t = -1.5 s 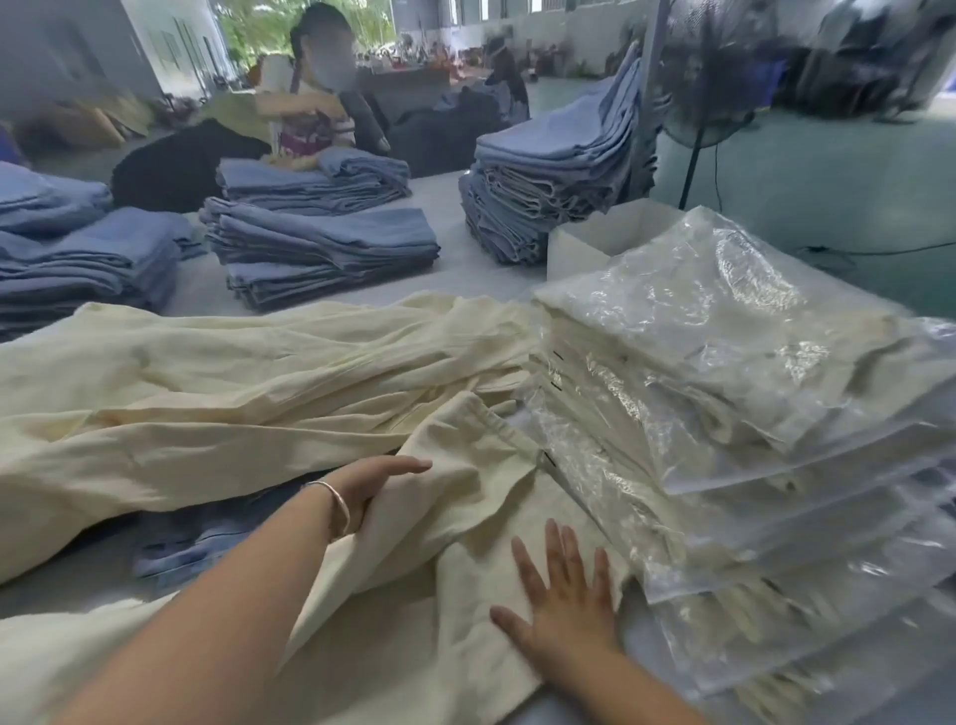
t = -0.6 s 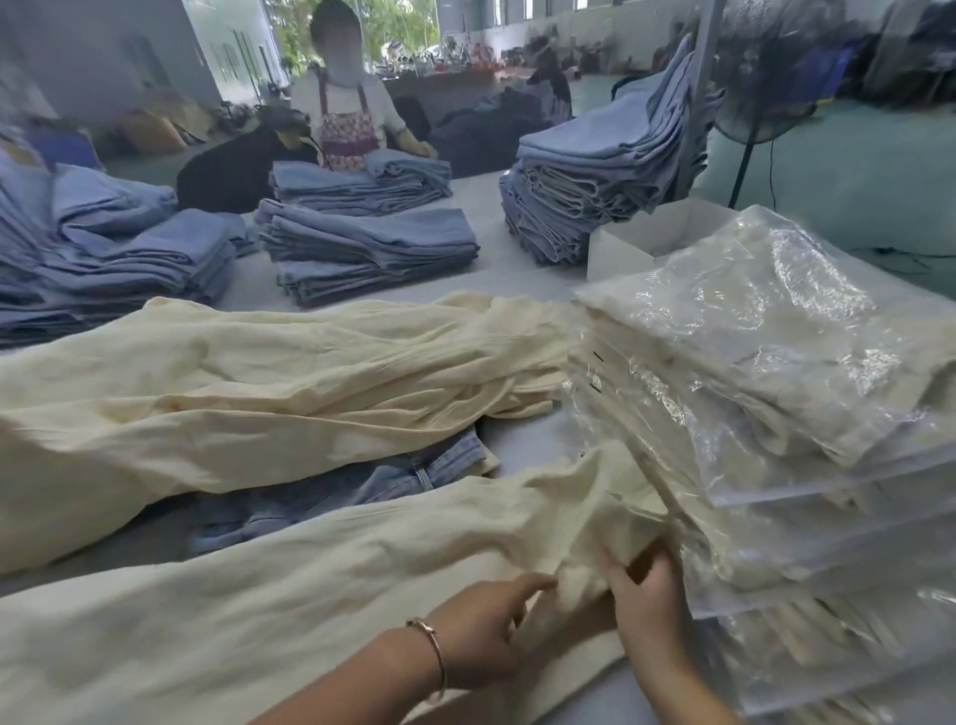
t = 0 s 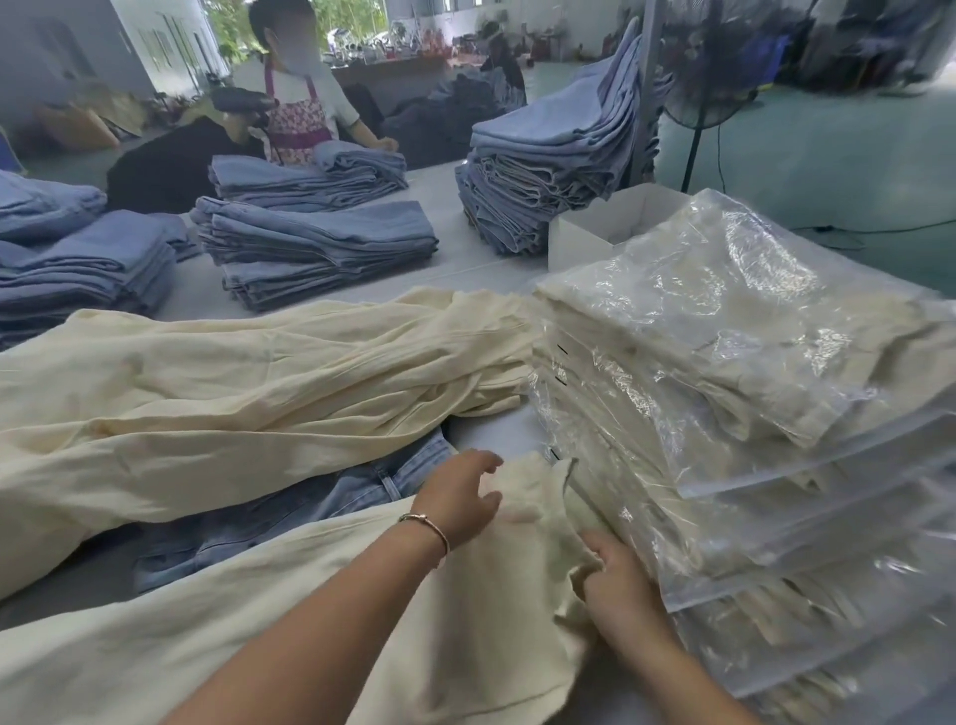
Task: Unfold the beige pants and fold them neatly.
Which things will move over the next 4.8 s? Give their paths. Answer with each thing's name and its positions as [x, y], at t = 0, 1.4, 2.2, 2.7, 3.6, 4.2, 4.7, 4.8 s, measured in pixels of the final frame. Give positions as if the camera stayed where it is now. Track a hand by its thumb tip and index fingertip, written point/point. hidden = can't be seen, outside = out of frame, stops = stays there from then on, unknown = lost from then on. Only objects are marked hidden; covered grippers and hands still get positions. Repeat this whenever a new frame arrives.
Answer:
beige pants: [329, 620] [370, 655] [285, 699] outside outside outside outside outside
left hand: [493, 490]/[499, 456] [440, 465]/[445, 449] [413, 451]/[384, 431] outside/[445, 709] outside outside outside outside
right hand: [582, 577]/[556, 535] [557, 603]/[539, 539] [633, 503]/[658, 543] [632, 534]/[652, 594] [630, 560]/[644, 604] outside [236, 716]/[292, 618] outside/[306, 634]

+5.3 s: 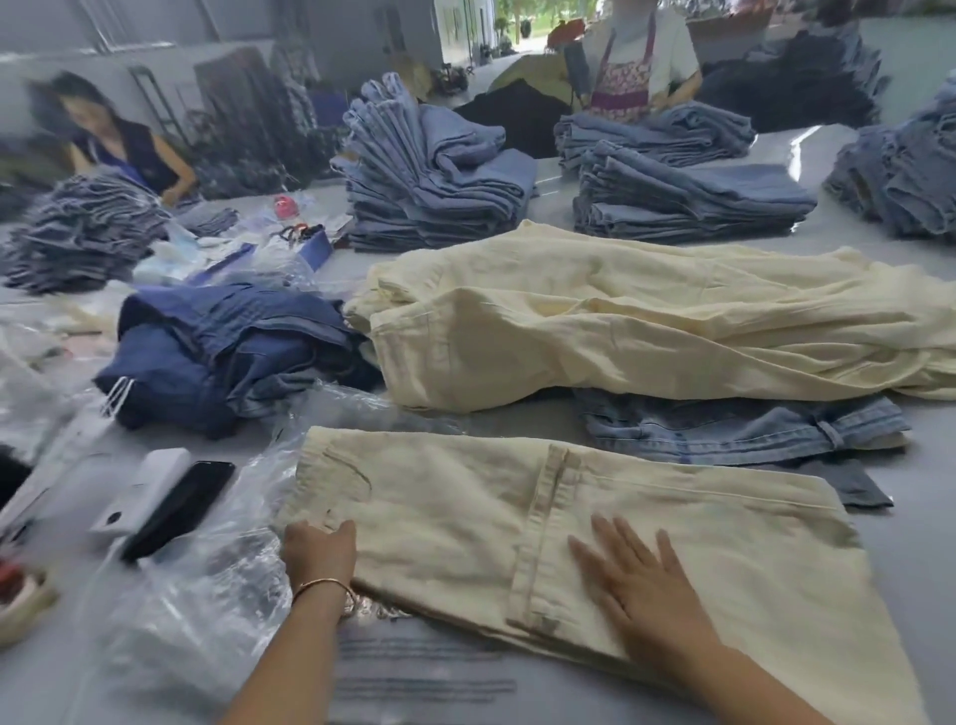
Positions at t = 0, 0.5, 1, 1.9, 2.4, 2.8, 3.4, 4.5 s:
beige pants: [583, 546] [573, 543] [663, 531] [741, 589] [843, 636] [838, 636] [834, 633] [816, 627]
left hand: [354, 528]/[311, 533] [333, 478]/[324, 492] [739, 557]/[730, 489] [636, 522]/[587, 485] [694, 483]/[700, 527] [631, 452]/[638, 498] [678, 539]/[664, 490] [663, 570]/[621, 547]
right hand: [582, 587]/[563, 534] [569, 625]/[556, 581] [807, 431]/[702, 445] [893, 615]/[889, 572] outside outside [783, 580]/[779, 507] [595, 534]/[626, 525]

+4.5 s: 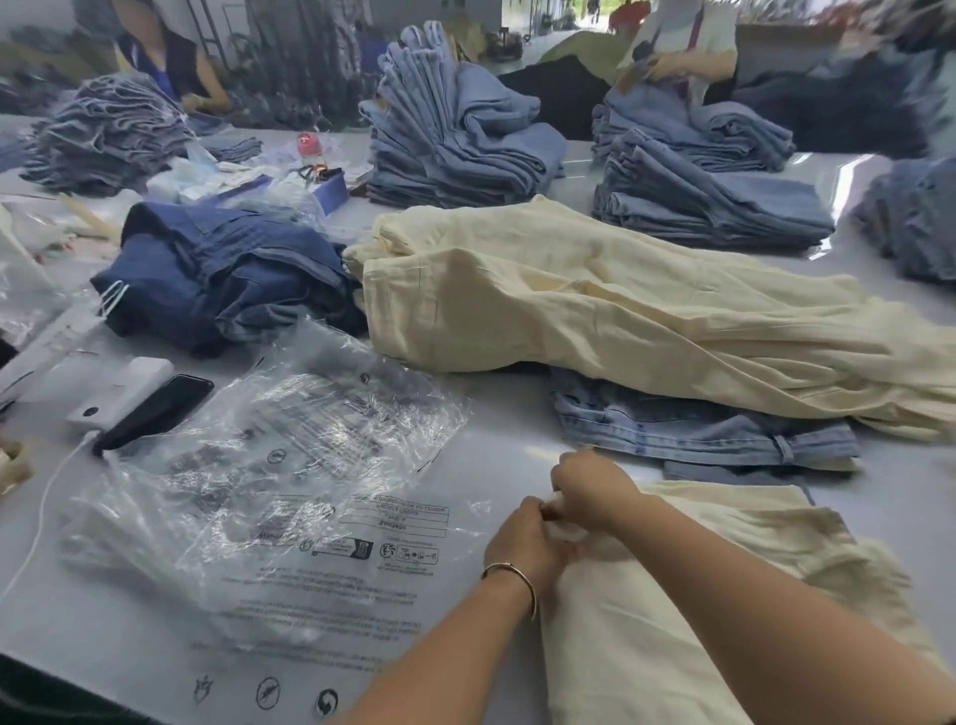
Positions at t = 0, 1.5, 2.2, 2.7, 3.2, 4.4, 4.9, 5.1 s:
beige pants: [717, 613] [718, 546] [732, 539] [724, 544] [724, 566] [691, 607] [705, 603] [713, 604]
left hand: [590, 542]/[558, 517] [585, 526]/[549, 501] [593, 530]/[577, 525] unknown
right hand: [536, 500]/[567, 497] [562, 481]/[566, 457] [581, 491]/[602, 476] [578, 491]/[569, 481] [563, 486]/[564, 482] [578, 489]/[558, 479] [577, 491]/[583, 443] [569, 539]/[579, 472]

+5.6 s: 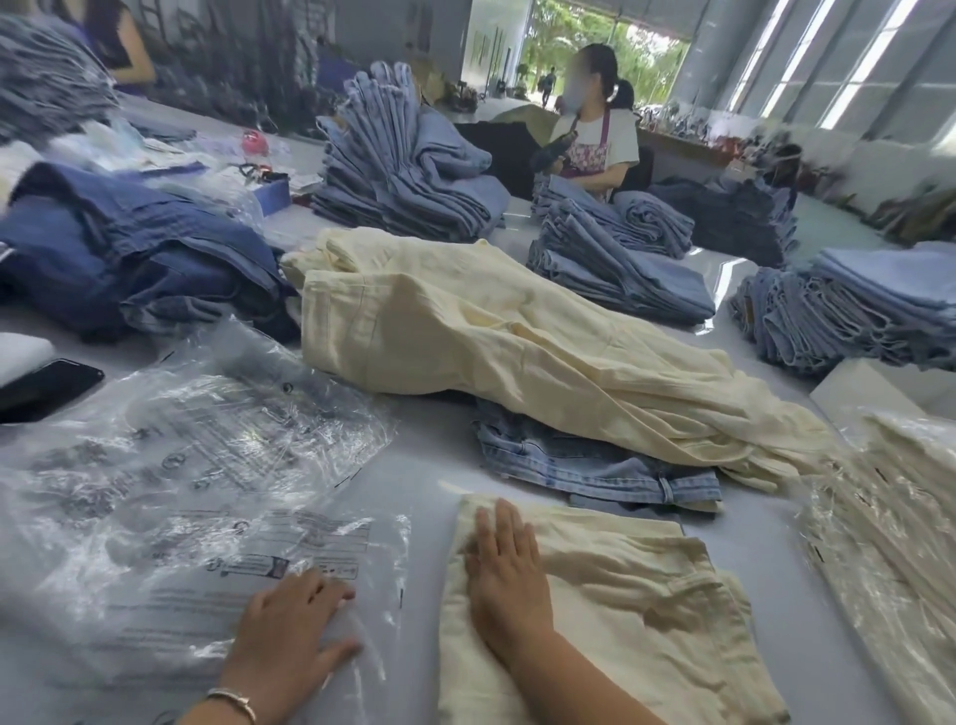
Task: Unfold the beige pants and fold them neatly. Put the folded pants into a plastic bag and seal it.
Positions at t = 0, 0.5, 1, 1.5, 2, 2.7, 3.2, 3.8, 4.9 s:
beige pants: [597, 628] [598, 633] [600, 629] [613, 628] [625, 625] [625, 625] [625, 625] [615, 624] [698, 668]
clear plastic bag: [224, 620] [249, 547] [269, 533] [302, 554] [429, 639] [402, 649] [388, 556] [459, 563] [493, 620]
left hand: [369, 634]/[361, 584] [387, 437]/[374, 442] [367, 546]/[361, 527] [370, 609]/[362, 612] [455, 570]/[466, 566] [345, 507]/[330, 509] [302, 424]/[285, 441] [486, 595]/[451, 597] [481, 589]/[438, 612]
right hand: [472, 541]/[483, 494] [565, 619]/[571, 577] [547, 665]/[564, 632] [553, 655]/[522, 628] [469, 558]/[469, 578] [497, 539]/[496, 563] [518, 518]/[529, 513] [553, 582]/[561, 526] [618, 582]/[580, 510]

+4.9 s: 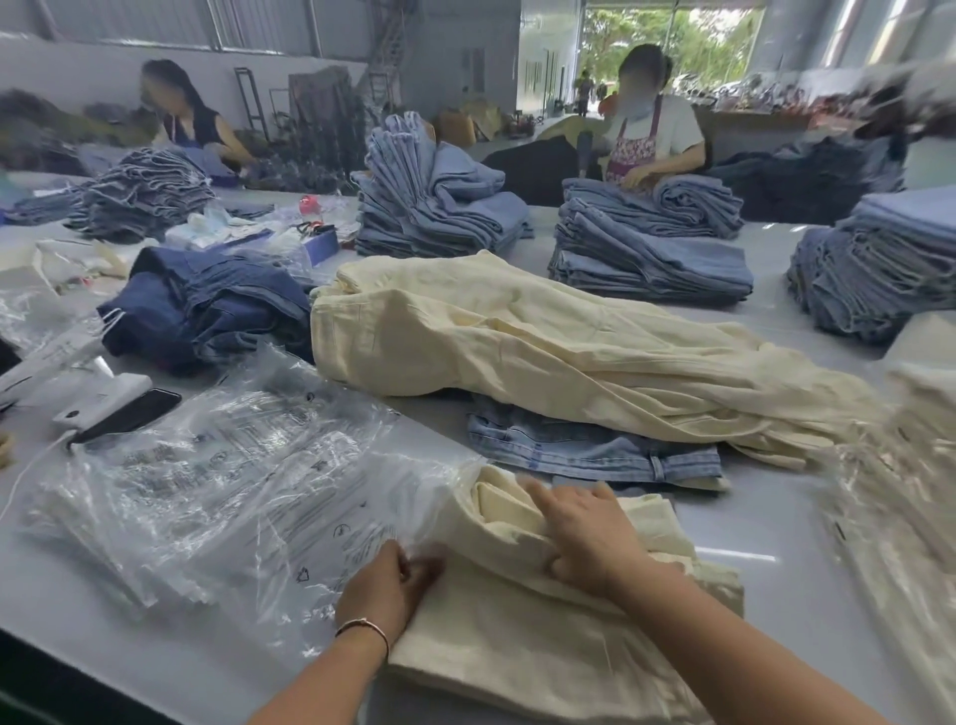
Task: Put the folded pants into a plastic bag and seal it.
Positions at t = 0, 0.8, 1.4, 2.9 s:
beige pants: [560, 598] [553, 589] [562, 600] [436, 538]
clear plastic bag: [351, 538] [364, 526] [343, 540] [334, 448]
left hand: [437, 554]/[398, 573] [431, 556]/[399, 576] [433, 559]/[405, 574] [389, 455]/[383, 475]
right hand: [553, 544]/[514, 476] [540, 558]/[532, 482] [548, 649]/[500, 602] [433, 566]/[387, 498]

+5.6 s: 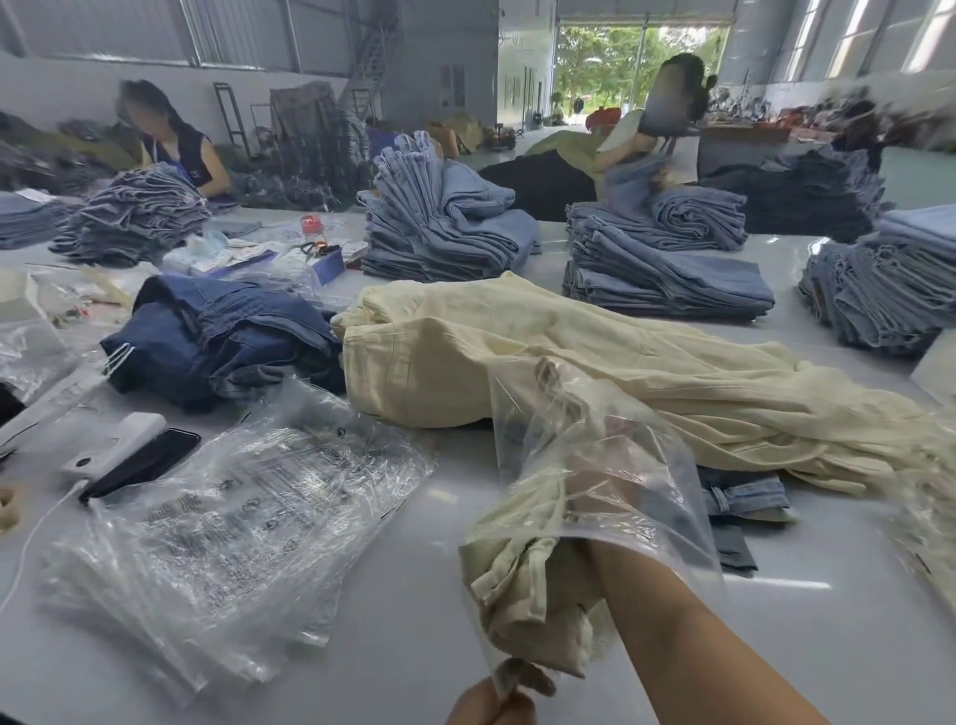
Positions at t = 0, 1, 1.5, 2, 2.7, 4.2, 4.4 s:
clear plastic bag: hidden hidden hidden [569, 633] [553, 636] [551, 639] [555, 629]

